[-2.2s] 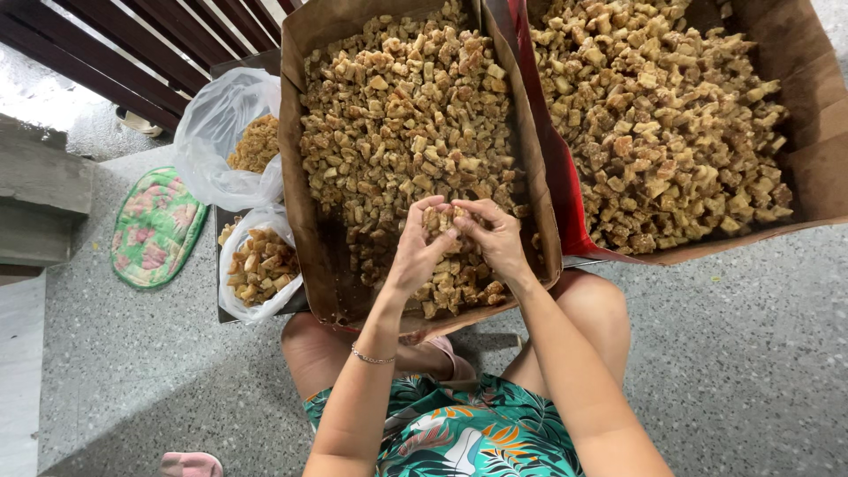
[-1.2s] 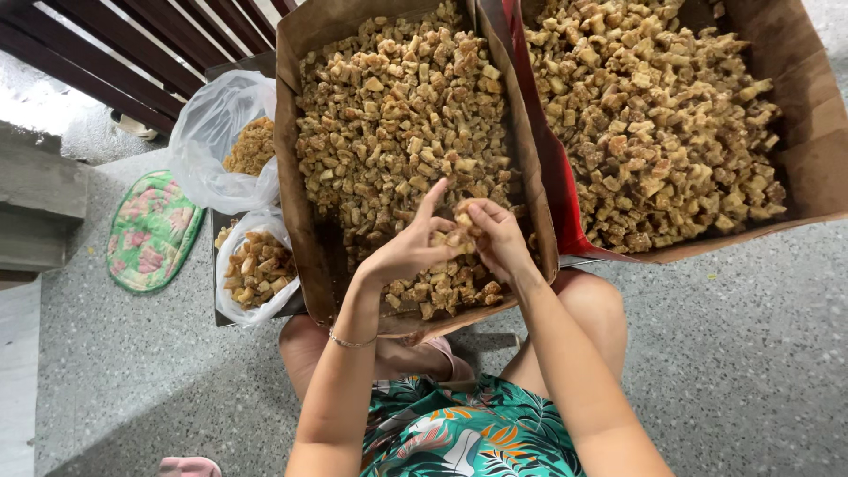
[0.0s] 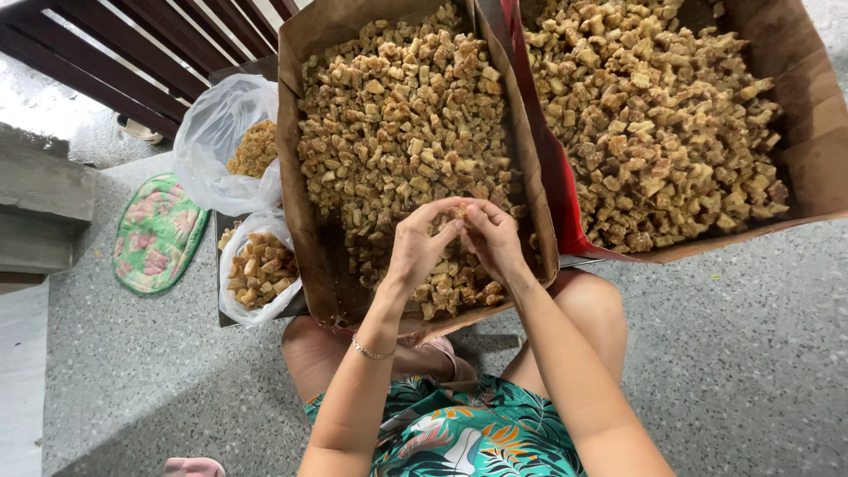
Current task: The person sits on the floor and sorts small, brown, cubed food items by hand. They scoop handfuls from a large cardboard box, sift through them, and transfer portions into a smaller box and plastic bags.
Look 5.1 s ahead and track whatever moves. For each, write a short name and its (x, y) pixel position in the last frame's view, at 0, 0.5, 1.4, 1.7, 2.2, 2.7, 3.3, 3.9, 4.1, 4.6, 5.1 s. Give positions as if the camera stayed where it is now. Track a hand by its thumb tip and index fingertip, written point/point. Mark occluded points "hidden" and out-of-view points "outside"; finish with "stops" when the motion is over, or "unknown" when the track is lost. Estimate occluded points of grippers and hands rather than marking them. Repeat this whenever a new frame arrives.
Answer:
handful of brown food cubes: (469, 225) (473, 229) (493, 224) (616, 159) hidden hidden hidden hidden hidden hidden hidden
left hand: (461, 223)/(461, 198) (466, 223)/(463, 210) (424, 217)/(438, 200) (415, 210)/(438, 200) (442, 247)/(428, 179) (445, 237)/(432, 183) (429, 214)/(448, 207) (436, 223)/(441, 208) (443, 225)/(443, 209) (444, 220)/(452, 207) (431, 210)/(444, 207)
right hand: (473, 207)/(460, 203) (476, 208)/(469, 221) (510, 186)/(485, 191) (628, 132)/(629, 122) (446, 228)/(432, 208) (481, 196)/(461, 207) (467, 210)/(454, 216) (472, 208)/(458, 201) (457, 222)/(450, 211) (474, 202)/(456, 210) (453, 219)/(448, 211)

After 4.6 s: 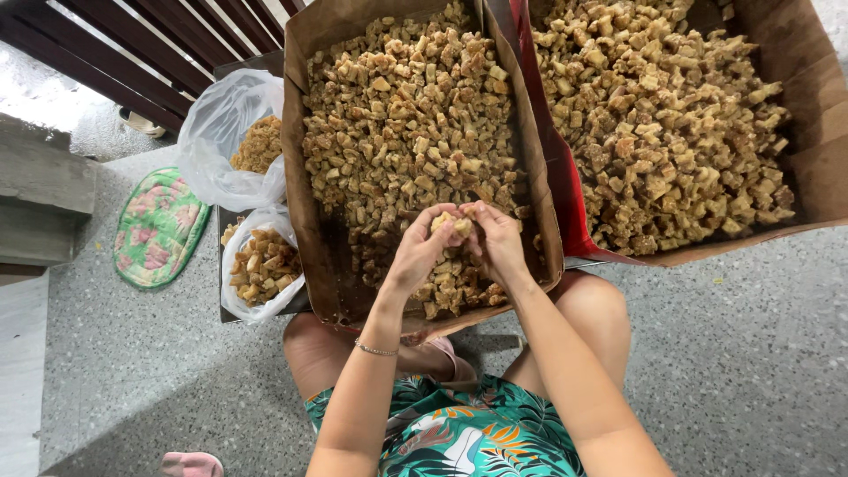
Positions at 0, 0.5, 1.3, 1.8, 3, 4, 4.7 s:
handful of brown food cubes: (456, 227) (458, 220) (456, 227) (495, 219) (483, 226) (487, 225) (480, 228)
right hand: (481, 203)/(462, 211) (459, 219)/(454, 212) (461, 224)/(454, 208) (513, 200)/(501, 200) (494, 201)/(480, 203) (504, 199)/(487, 202) (471, 213)/(459, 211)

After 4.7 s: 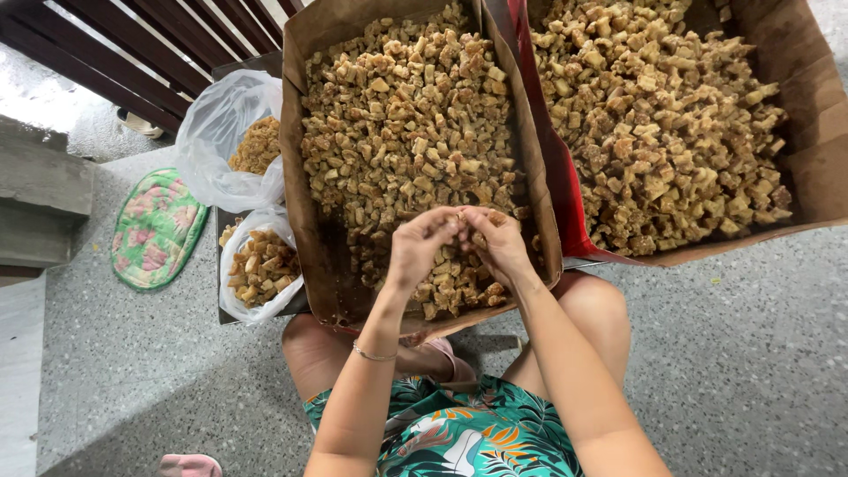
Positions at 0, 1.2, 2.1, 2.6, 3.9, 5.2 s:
handful of brown food cubes: (480, 228) (491, 220) (685, 114) hidden hidden hidden
handful of brown food cubes: hidden hidden hidden (453, 169) (466, 215) (477, 219)
left hand: (454, 227)/(460, 213) (434, 264)/(436, 254) (422, 258)/(413, 229) (462, 177)/(456, 142) (450, 230)/(457, 212) (471, 234)/(471, 220)
right hand: (471, 213)/(458, 211) (513, 192)/(492, 190) (681, 76)/(686, 76) (514, 191)/(515, 184) (513, 188)/(458, 190) (511, 194)/(463, 200)

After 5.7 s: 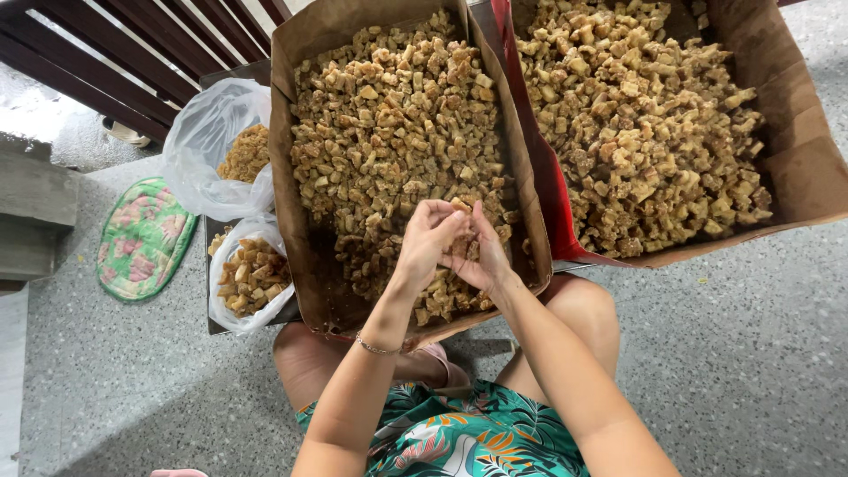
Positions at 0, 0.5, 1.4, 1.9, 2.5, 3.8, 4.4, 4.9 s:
single brown food cube: hidden (453, 210) (333, 237) (228, 275) hidden hidden hidden hidden
left hand: (458, 212)/(452, 206) (453, 219)/(442, 189) (343, 248)/(336, 241) (235, 279)/(218, 261) (433, 234)/(431, 213) (425, 222)/(434, 209) (425, 224)/(439, 209) (443, 230)/(439, 213)
right hand: (483, 204)/(452, 209) (487, 203)/(456, 208) (485, 202)/(458, 204) (479, 203)/(453, 206) (498, 199)/(462, 198) (470, 216)/(453, 216) (481, 211)/(466, 209) (456, 227)/(446, 218)

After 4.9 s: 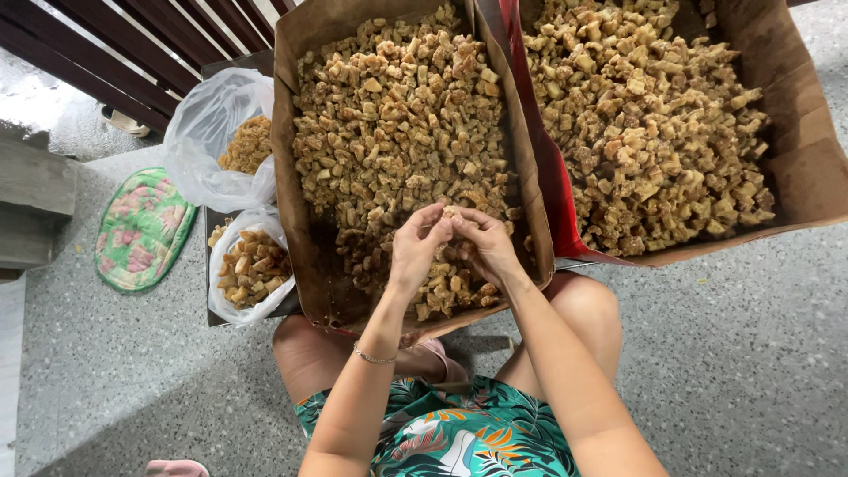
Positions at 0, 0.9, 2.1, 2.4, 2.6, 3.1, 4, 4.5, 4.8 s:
handful of brown food cubes: (464, 236) (467, 223) (453, 229) (470, 230) (469, 230) (468, 231) (486, 229) (465, 226) (467, 229)
left hand: (446, 222)/(442, 205) (446, 222)/(452, 207) (448, 256)/(444, 204) (457, 248)/(465, 202) (465, 241)/(472, 212) (448, 223)/(449, 208) (415, 191)/(415, 175) (425, 206)/(440, 203) (443, 223)/(455, 215)
right hand: (460, 219)/(449, 210) (493, 195)/(464, 198) (493, 189)/(468, 194) (496, 195)/(458, 199) (506, 195)/(461, 196) (476, 208)/(457, 217) (493, 206)/(481, 204) (462, 217)/(460, 196) (470, 213)/(459, 213)

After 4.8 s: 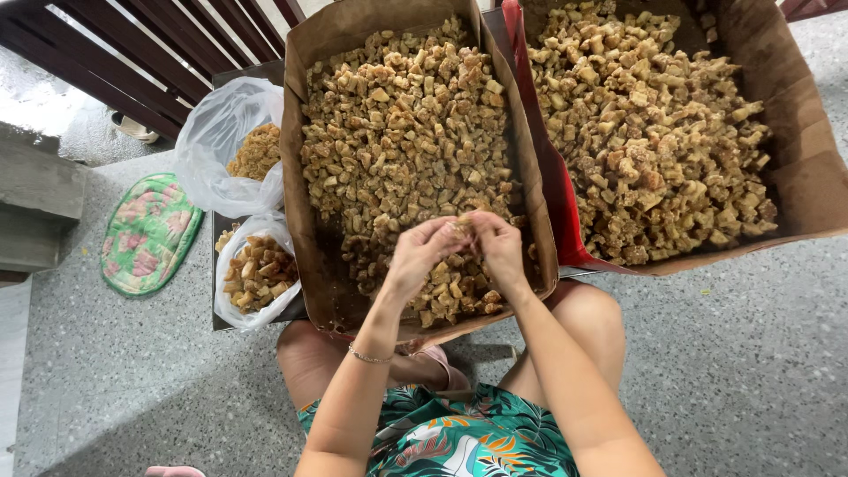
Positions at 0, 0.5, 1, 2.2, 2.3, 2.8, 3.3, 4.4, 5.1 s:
handful of brown food cubes: (472, 235) (482, 235) (483, 231) (480, 232) (487, 232) (674, 153) hidden hidden hidden
small clump of brown food cubes: hidden hidden hidden hidden hidden hidden (482, 204) (468, 222) (459, 231)
left hand: (449, 228)/(460, 220) (464, 243)/(466, 218) (379, 221)/(373, 204) (450, 214)/(458, 197) (426, 215)/(431, 201) (410, 236)/(405, 213) (474, 211)/(481, 199) (460, 215)/(458, 227) (451, 220)/(461, 244)
right hand: (476, 219)/(465, 218) (499, 204)/(476, 201) (513, 202)/(488, 205) (501, 202)/(474, 208) (503, 198)/(486, 203) (718, 104)/(728, 107) (518, 211)/(519, 202) (470, 217)/(465, 228) (462, 228)/(462, 251)

